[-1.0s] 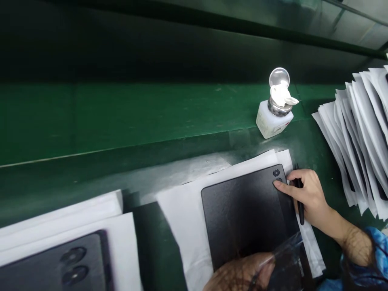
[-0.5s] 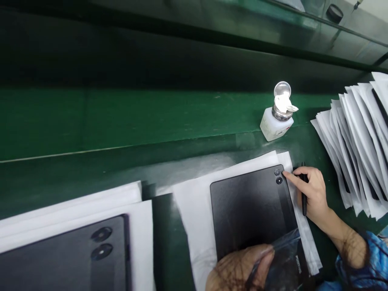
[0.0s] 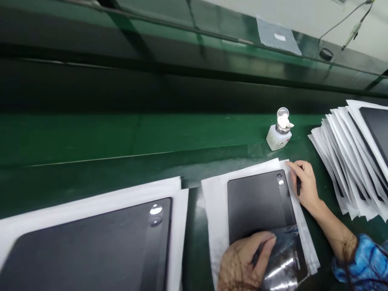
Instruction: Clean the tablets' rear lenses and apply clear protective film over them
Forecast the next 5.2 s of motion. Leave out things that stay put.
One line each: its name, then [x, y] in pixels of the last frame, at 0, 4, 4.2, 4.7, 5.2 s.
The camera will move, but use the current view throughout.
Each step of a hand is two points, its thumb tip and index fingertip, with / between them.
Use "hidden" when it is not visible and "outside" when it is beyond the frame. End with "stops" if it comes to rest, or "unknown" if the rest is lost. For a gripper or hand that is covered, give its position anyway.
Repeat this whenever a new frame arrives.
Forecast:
black tweezers: [298, 184] hidden [314, 185] [316, 198] [313, 202]
clear plastic film sheet: [281, 259] hidden [274, 257] [274, 260] [275, 260]
right hand: [290, 172]/[281, 164] [308, 135]/[296, 131] [321, 184]/[297, 186] [303, 218]/[307, 212] [299, 222]/[304, 216]

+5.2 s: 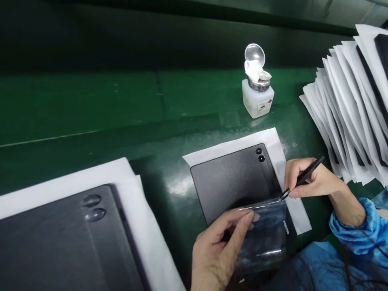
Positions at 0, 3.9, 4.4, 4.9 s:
black tweezers: [303, 177] [288, 158] [278, 161] [290, 205]
right hand: [286, 200]/[292, 193] [277, 152]/[266, 140] [274, 157]/[257, 149] [265, 218]/[248, 193]

